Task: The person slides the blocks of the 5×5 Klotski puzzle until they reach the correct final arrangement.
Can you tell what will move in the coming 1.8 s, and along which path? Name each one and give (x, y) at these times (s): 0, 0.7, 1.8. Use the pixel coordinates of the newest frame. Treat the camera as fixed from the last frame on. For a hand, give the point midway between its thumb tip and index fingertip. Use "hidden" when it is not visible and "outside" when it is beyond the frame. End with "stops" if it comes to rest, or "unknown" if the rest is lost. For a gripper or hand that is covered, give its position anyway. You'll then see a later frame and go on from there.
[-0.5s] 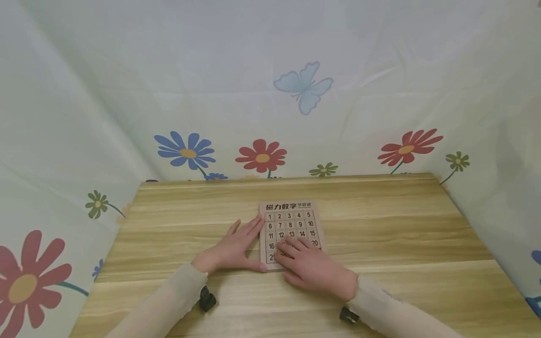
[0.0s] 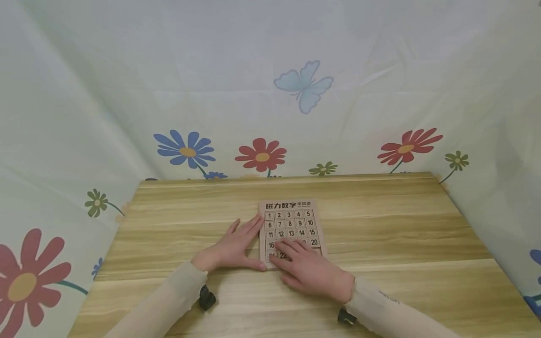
right hand: (269, 264) (279, 261) (312, 260)

